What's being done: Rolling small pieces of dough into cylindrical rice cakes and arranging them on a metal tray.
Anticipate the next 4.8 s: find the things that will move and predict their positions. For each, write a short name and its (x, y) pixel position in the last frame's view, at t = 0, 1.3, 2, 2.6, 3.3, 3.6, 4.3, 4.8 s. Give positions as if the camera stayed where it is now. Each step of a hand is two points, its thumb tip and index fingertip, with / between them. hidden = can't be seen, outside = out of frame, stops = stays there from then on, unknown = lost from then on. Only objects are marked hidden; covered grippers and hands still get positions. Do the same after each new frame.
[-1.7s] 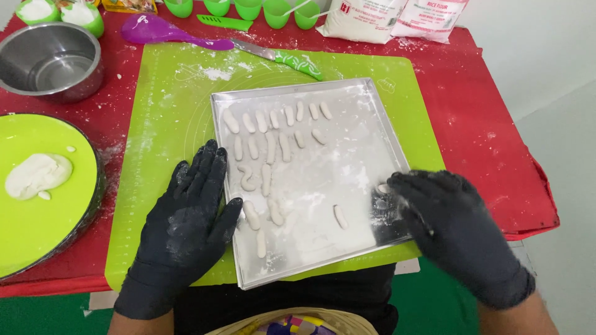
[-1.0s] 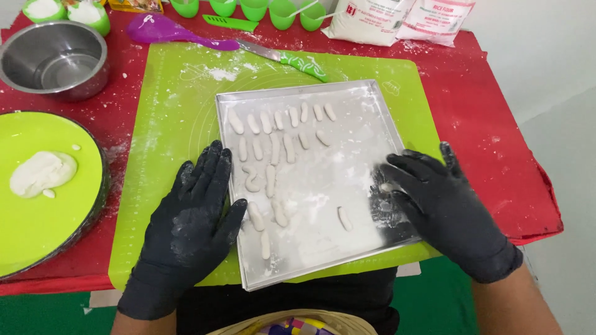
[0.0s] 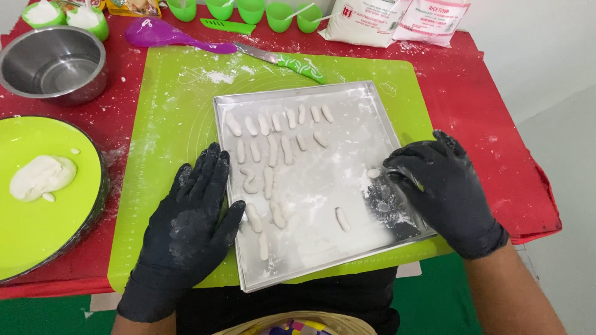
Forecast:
right hand: (391, 174)/(388, 170) (388, 226)/(385, 171) (366, 132)/(358, 91) (383, 205)/(373, 157) (376, 196)/(364, 154) (392, 175)/(380, 155) (381, 183)/(371, 177) (386, 173)/(382, 156)

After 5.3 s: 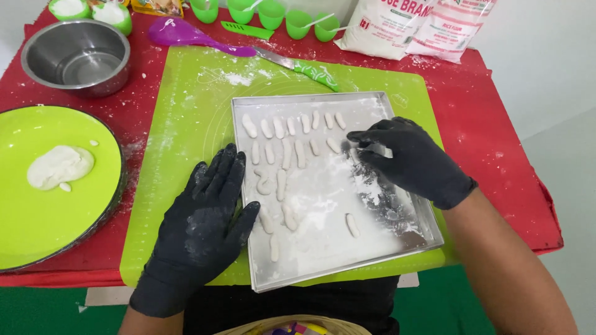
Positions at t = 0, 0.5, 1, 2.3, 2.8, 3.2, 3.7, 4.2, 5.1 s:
small white dough cylinder: (354, 154) (358, 155) (350, 119) stops
longer white dough cylinder: (352, 225) (352, 225) (352, 225) (352, 225) (353, 225) (354, 229) (369, 195) (359, 116) (355, 116)
left hand: (253, 207)/(242, 159) (254, 208)/(242, 159) (253, 207)/(241, 160) (254, 205)/(243, 159) (253, 206)/(243, 160) (253, 206)/(243, 160) (253, 207)/(243, 160) (253, 207)/(241, 160) (238, 198)/(230, 160)
right hand: (359, 154)/(350, 138) (361, 154)/(357, 146) (360, 113)/(351, 107) (364, 226)/(344, 204) (358, 243)/(347, 212) (354, 243)/(346, 221) (370, 195)/(368, 193) (360, 110)/(358, 102) (302, 164)/(286, 149)

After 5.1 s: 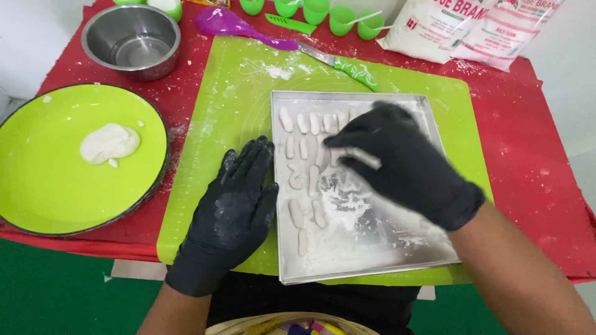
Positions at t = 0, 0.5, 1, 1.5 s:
right hand: (339, 161)/(324, 145) (297, 187)/(289, 174) (298, 184)/(286, 164) (294, 183)/(287, 174)

